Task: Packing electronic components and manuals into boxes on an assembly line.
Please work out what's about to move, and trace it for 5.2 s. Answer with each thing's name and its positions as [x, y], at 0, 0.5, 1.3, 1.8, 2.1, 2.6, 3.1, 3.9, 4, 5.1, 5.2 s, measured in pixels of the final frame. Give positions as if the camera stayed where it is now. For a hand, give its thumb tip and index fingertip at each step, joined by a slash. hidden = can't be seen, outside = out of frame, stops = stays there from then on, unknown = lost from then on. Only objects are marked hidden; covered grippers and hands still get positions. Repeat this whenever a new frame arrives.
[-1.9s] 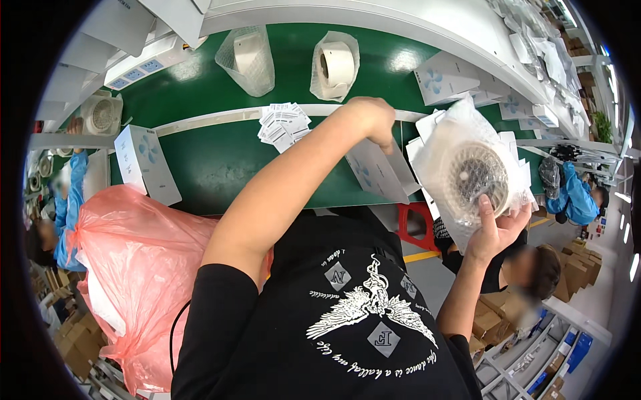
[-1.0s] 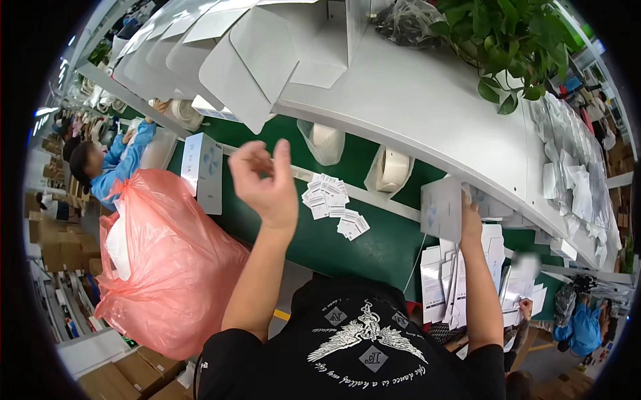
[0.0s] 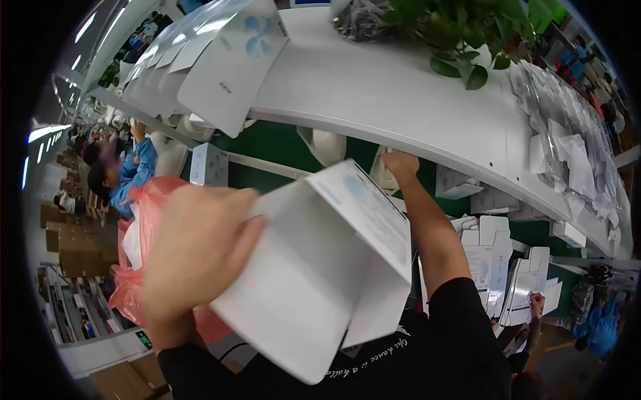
bubble-wrapped white fan: [386, 168] [402, 231] hidden hidden hidden hidden hidden hidden hidden hidden hidden
white desk fan box: [320, 265] [370, 245] [421, 184] [406, 168] stops
bubble-wrapped white fan: [325, 146] [325, 146] [325, 146] [325, 146] [343, 150] [354, 157] [407, 232] [418, 252] [420, 250] [385, 238] [356, 252]
white desk fan box: [235, 65] [235, 65] [235, 65] [178, 133] [287, 214] [341, 260] [341, 260] [341, 260] [341, 260] [377, 266] [370, 273]
small printed card: hidden hidden hidden hidden hidden [309, 208] [322, 237] [323, 254] [324, 257] hidden hidden
left hand: [255, 222]/[240, 222] [358, 241]/[355, 241] [264, 178]/[257, 177] [142, 158]/[140, 144] [268, 258]/[265, 254] [321, 227]/[314, 224] [326, 259]/[324, 237] [319, 264]/[320, 260] [319, 264]/[320, 260] [360, 269]/[362, 262] [364, 253]/[367, 248]
right hand: [382, 153]/[393, 145] [429, 250]/[453, 221] [431, 182]/[432, 169] [410, 166]/[417, 154] [329, 131]/[340, 114] [372, 167]/[386, 139] [429, 262]/[462, 234] [440, 259]/[464, 243] [440, 256]/[465, 244] [435, 280]/[447, 251] [401, 280]/[420, 243]

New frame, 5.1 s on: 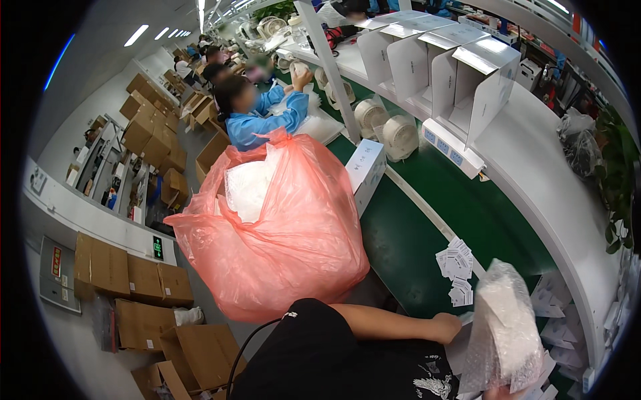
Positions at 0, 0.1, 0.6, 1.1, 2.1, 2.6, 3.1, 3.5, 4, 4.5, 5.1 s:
bubble-wrapped white fan: [503, 330] [486, 332] [475, 336] [473, 351] hidden hidden hidden hidden hidden hidden hidden
white desk fan box: [461, 345] [452, 347] [444, 332] [446, 336] [537, 285] [550, 292] stops
white desk fan box: hidden hidden hidden hidden [527, 382] [527, 391] [528, 376] [495, 362] [461, 329] [446, 341] [450, 340]
left hand: [443, 339]/[445, 334] [454, 328]/[458, 325] [462, 316]/[461, 311] [461, 322]/[461, 321] [394, 283]/[389, 281] [392, 286]/[388, 292] [508, 372]/[514, 370] [486, 337]/[487, 328] [451, 328]/[482, 283] [434, 355]/[467, 344] [455, 345]/[475, 320]
right hand: [509, 377]/[522, 359] [495, 367]/[518, 345] [485, 371]/[495, 340] [483, 372]/[487, 350] [547, 278]/[554, 266] [500, 381]/[515, 389] [496, 389]/[507, 382] [502, 373]/[513, 374] [466, 340]/[462, 345] [456, 348]/[454, 355] [467, 346]/[473, 341]

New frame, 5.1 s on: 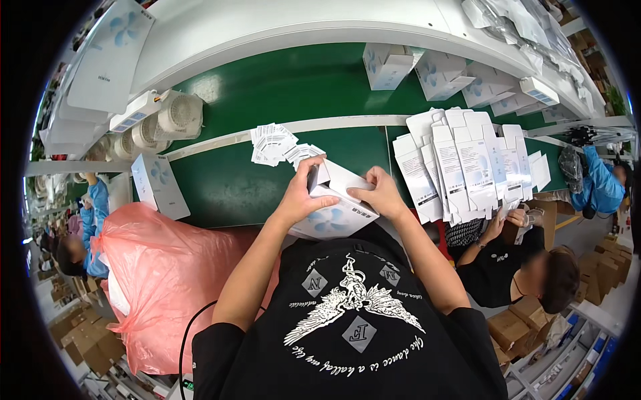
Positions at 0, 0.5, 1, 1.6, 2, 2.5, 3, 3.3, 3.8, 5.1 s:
white desk fan box: [333, 203] [208, 141] [134, 45] [132, 52] stops
white desk fan box: [475, 160] [473, 156] [463, 172] [386, 141] [346, 154] [317, 174] [336, 186] [337, 189] [337, 188] [154, 45]
white desk fan box: hidden hidden hidden hidden [463, 166] [463, 166] [463, 166] [463, 166] [463, 166] [471, 155]
left hand: [335, 204]/[324, 167] [199, 161]/[141, 123] [140, 0]/[116, 2] [374, 144]/[366, 137] [311, 163]/[304, 159] [309, 178]/[282, 120] [315, 213]/[316, 161] [320, 197]/[314, 157] [326, 203]/[311, 148] [439, 148]/[481, 112]
right hand: [354, 188]/[358, 177] [436, 177]/[461, 163] [446, 192]/[457, 172] [467, 136]/[497, 119] [367, 147]/[396, 122] [338, 156]/[338, 169] [338, 169]/[344, 175] [354, 172]/[356, 162] [387, 158]/[389, 150] [481, 164]/[478, 146]

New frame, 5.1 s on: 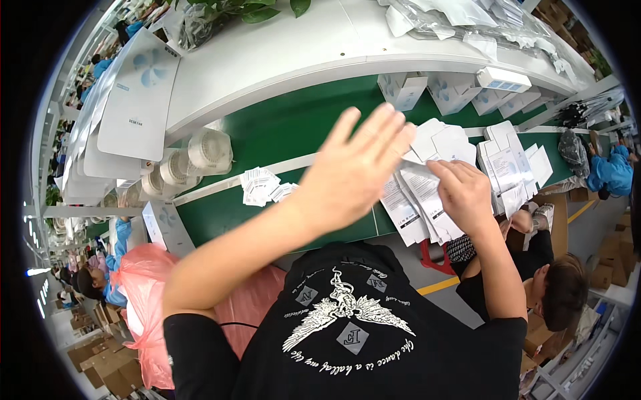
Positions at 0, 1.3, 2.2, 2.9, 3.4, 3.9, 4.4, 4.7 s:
white desk fan box: [421, 175] [292, 230] [328, 220] [345, 220] [282, 184] [139, 112] [154, 127] [154, 127]
white desk fan box: hidden [443, 182] [443, 182] [443, 182] [444, 184] [430, 184] [410, 200] [350, 189]
left hand: [381, 176]/[411, 130] [301, 228]/[274, 180] [324, 238]/[296, 185] [347, 219]/[322, 182] [274, 215]/[227, 172] [126, 67]/[105, 53] [402, 207]/[396, 196] [341, 190]/[325, 190]
right hand: [443, 180]/[432, 162] [319, 208]/[328, 212] [318, 207]/[341, 216] [360, 198]/[364, 185] [437, 189]/[455, 177] [419, 222]/[432, 198] [448, 202]/[452, 178] [392, 176]/[404, 162]

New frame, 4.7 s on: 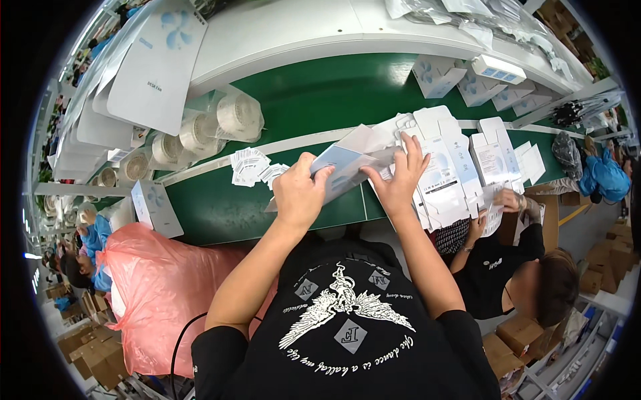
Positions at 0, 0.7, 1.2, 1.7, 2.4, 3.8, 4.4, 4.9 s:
white desk fan box: [339, 168] [293, 200] [290, 192] [311, 202] [311, 145] [190, 62] stops
white desk fan box: hidden [428, 167] [428, 167] [428, 167] [439, 170] [344, 162] [290, 207] [291, 203]
left hand: [330, 167]/[314, 167] [292, 213]/[274, 158] [286, 204]/[268, 151] [297, 207]/[292, 177] [299, 168]/[248, 106] [347, 145]/[328, 138] [312, 226]/[300, 159] [297, 217]/[291, 189]
right hand: [381, 158]/[394, 144] [302, 185]/[309, 185] [329, 171]/[348, 149] [333, 176]/[330, 173] [442, 175]/[472, 163] [386, 151]/[395, 143] [305, 184]/[317, 194] [364, 165]/[359, 162]

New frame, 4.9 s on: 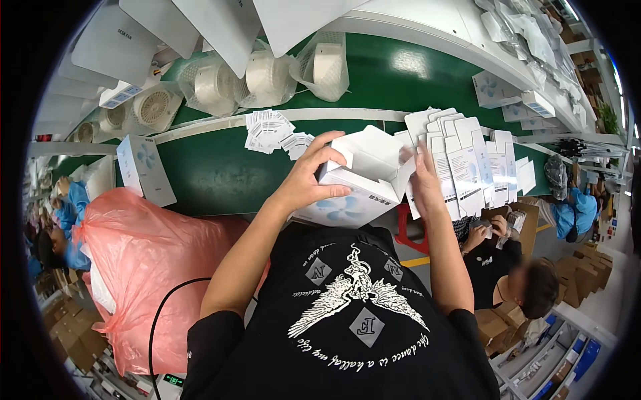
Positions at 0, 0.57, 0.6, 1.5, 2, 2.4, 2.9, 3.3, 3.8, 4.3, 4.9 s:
white desk fan box: [301, 18] [301, 18] [301, 18] [301, 18] [301, 18] [301, 18] [301, 18] [301, 18] [264, 12] [329, 164] [355, 195]
white desk fan box: [356, 182] [349, 195] [341, 196] [298, 204] [302, 180] [326, 191] [323, 207] [352, 158] [383, 75] [394, 62] [394, 62]
small printed card: hidden hidden hidden [330, 132] [310, 179] hidden hidden hidden hidden hidden hidden
bubble-wrapped white fan: [325, 66] [325, 66] [325, 66] [325, 66] [325, 66] [348, 74] [323, 189] [346, 136] hidden hidden hidden
bubble-wrapped white fan: [266, 77] [266, 77] [266, 77] [266, 77] [266, 77] [266, 77] [266, 77] [266, 77] [266, 77] [266, 77] [318, 68]
left hand: [350, 197]/[348, 165] [333, 192]/[310, 159] [325, 192]/[300, 161] [236, 172]/[238, 168] [267, 157]/[266, 158] [289, 186]/[283, 192] [304, 169]/[298, 169] [293, 116]/[252, 76] [158, 82]/[130, 69] [341, 187]/[339, 179] [285, 147]/[283, 139]
right hand: [417, 153]/[410, 149] [365, 162]/[373, 161] [364, 158]/[373, 157] [329, 133]/[336, 128] [328, 132]/[341, 116] [350, 68]/[377, 54] [352, 219]/[336, 189] [362, 161]/[353, 132] [390, 47]/[398, 33] [401, 93]/[407, 82] [311, 73]/[344, 53]

